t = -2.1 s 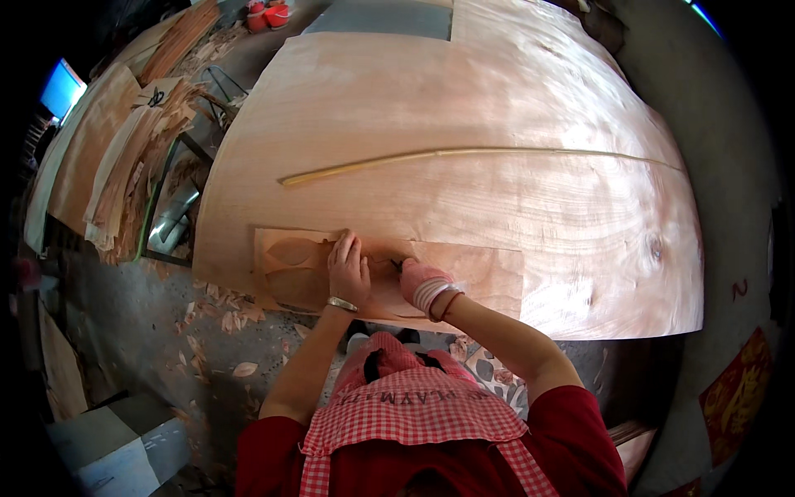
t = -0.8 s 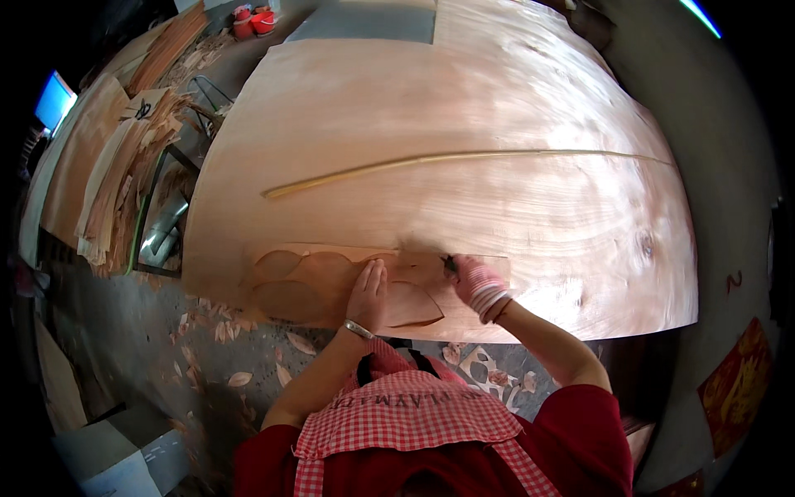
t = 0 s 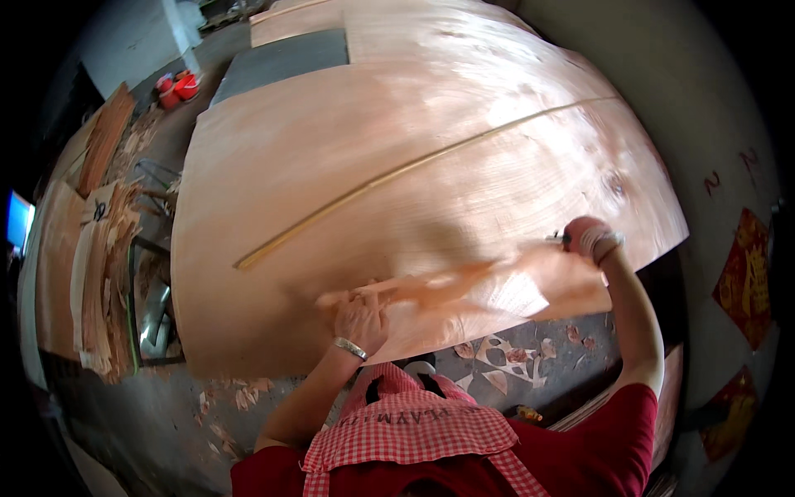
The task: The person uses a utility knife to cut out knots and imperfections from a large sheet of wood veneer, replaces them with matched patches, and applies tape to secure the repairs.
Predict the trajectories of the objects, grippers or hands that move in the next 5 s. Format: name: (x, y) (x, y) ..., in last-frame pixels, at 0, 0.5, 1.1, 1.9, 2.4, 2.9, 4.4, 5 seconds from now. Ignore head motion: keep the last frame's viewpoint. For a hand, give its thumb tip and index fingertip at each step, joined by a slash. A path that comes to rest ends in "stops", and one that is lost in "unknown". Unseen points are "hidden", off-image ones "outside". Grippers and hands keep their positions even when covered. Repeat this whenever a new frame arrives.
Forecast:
green utility knife: (563, 240) (660, 198) hidden (617, 347) (525, 349) (437, 320) (379, 307) (519, 384)
veneer strip with cutouts: (478, 288) (579, 184) stops
long white perforated tape: hidden hidden hidden (680, 284) (701, 268) stops
small veneer patch: (364, 298) (363, 295) (368, 295) (372, 296) (372, 296) (372, 294) (362, 295) (402, 293)
short white tape piece: hidden hidden hidden hidden hidden (417, 305) (384, 290) (392, 285)
left hand: (383, 310)/(371, 279) (355, 304)/(352, 278) (358, 293)/(354, 276) (621, 320)/(625, 316) (508, 341)/(505, 317) (378, 313)/(385, 302) (352, 330)/(353, 301) (485, 362)/(502, 339)
right hand: (567, 249)/(573, 242) (661, 199)/(659, 205) unknown

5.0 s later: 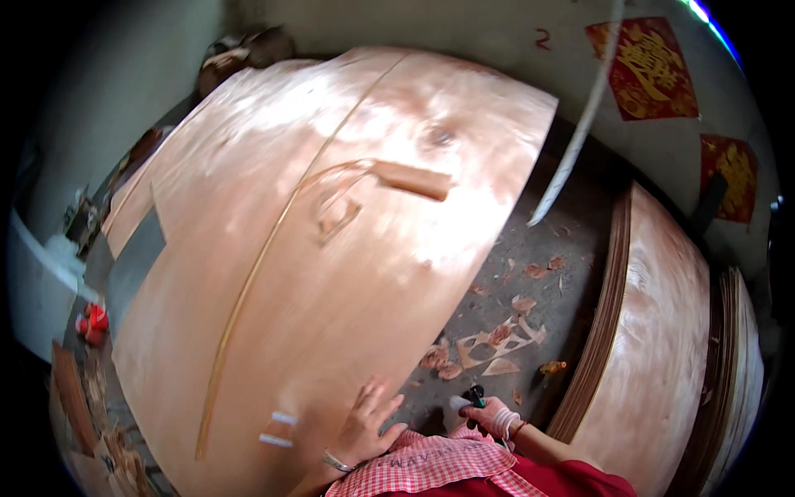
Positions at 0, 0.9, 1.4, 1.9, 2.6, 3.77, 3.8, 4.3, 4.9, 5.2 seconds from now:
green utility knife: (476, 398) (574, 271) (535, 194) (459, 179) (480, 125) (422, 156) (420, 156) (432, 164) (444, 158) (441, 141)
veneer strip with cutouts: (388, 178) (398, 187) (379, 205) (414, 200) (455, 166) (409, 200) stops
left hand: (400, 426)/(398, 398) (406, 191)/(414, 175) (385, 196)/(367, 186) (421, 202)/(397, 212) (438, 163)/(435, 164) (421, 170)/(412, 165) (421, 169)/(411, 164) (421, 164)/(406, 157) (446, 156)/(429, 146) (449, 155)/(430, 147)
right hand: (463, 412)/(468, 420) (564, 274)/(564, 280) (527, 197)/(527, 203) (460, 180)/(449, 181) (479, 131)/(479, 132) (433, 154)/(432, 158) (431, 156)/(430, 160) (441, 162)/(442, 164) (452, 149)/(446, 152) (446, 134)/(441, 136)

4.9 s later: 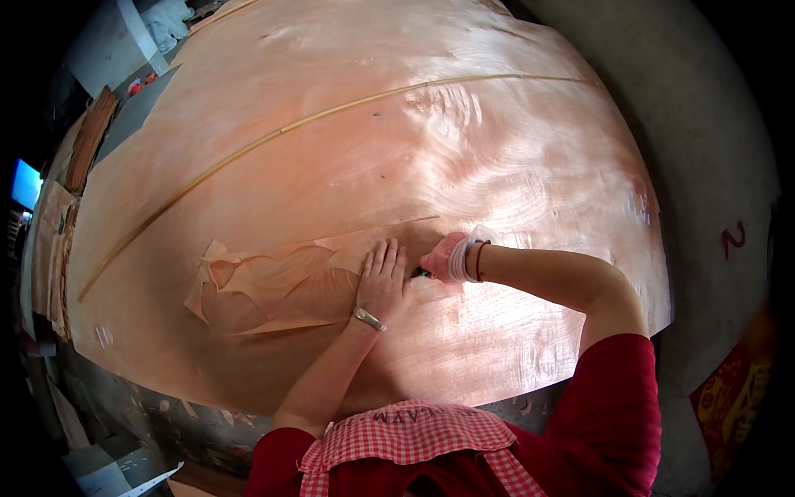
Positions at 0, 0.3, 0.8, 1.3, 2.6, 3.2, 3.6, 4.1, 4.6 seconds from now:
green utility knife: (420, 272) (445, 248) (363, 241) (441, 244) (405, 231) (409, 237) (416, 243) (110, 443) (82, 421)
veneer strip with cutouts: (325, 281) (326, 280) (316, 284) (322, 281) (299, 280) (183, 320) (186, 306) stops
leaf-shaped veneer patch: hidden hidden hidden hidden (419, 268) (388, 248) (396, 243) outside outside
left hand: (408, 280)/(400, 248) (413, 283)/(402, 249) (415, 284)/(403, 249) (415, 284)/(402, 249) (411, 310)/(408, 286) (230, 378)/(223, 365) unknown
right hand: (442, 273)/(436, 266) (461, 247)/(458, 241) (380, 241)/(377, 233) (448, 256)/(454, 251) (413, 241)/(416, 236) (410, 245)/(418, 239) (412, 256)/(420, 240) (117, 462)/(90, 427) (88, 452)/(86, 430)

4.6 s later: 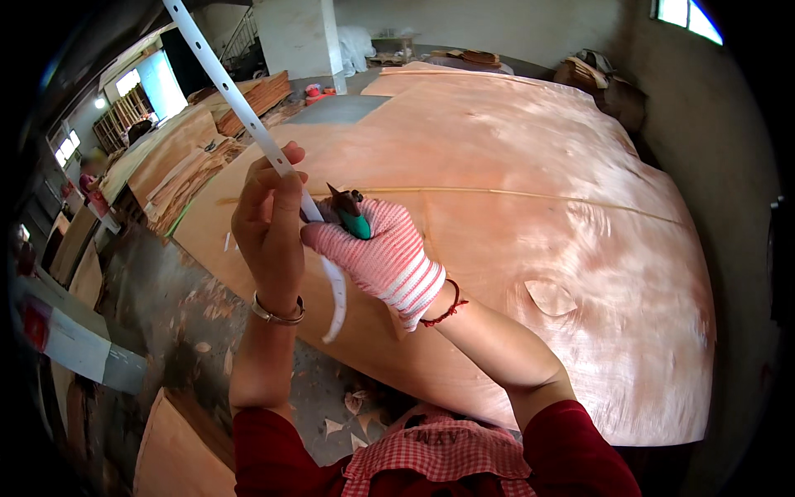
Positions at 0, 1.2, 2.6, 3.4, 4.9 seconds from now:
green utility knife: (352, 216) (599, 342) (567, 286) (564, 308) (568, 338)
leaf-shaped veneer patch: (550, 297) (563, 287) (559, 294) (554, 298) (553, 296)
left hand: (281, 177)/(299, 172) (556, 308)/(562, 306) (535, 306)/(541, 297) (529, 299)/(540, 288) (529, 337)/(541, 323)
right hand: (312, 239)/(318, 231) (585, 339)/(582, 346) (557, 291)/(557, 298) (553, 313)/(554, 322) (561, 340)/(563, 343)

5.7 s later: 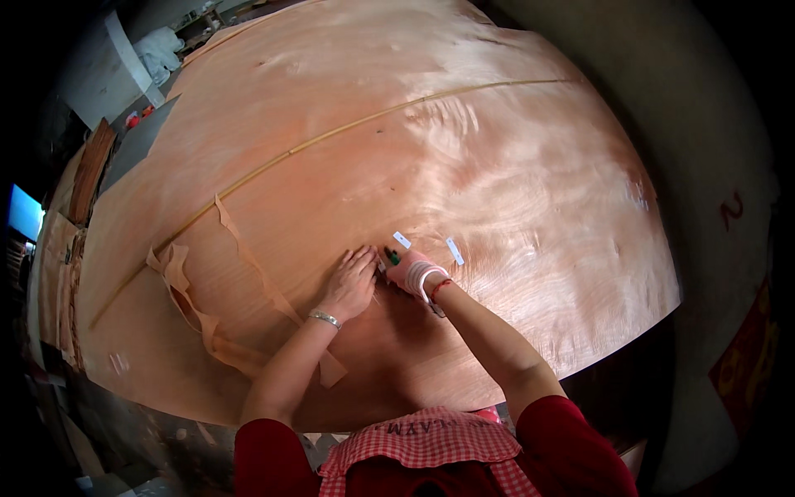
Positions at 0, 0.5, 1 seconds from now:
green utility knife: (393, 257) (452, 284) (374, 280)
left hand: (374, 275)/(377, 256) (397, 294)/(382, 254) (190, 407)/(193, 400)
right hand: (392, 276)/(397, 277) (450, 286)/(460, 291) (348, 287)/(355, 285)

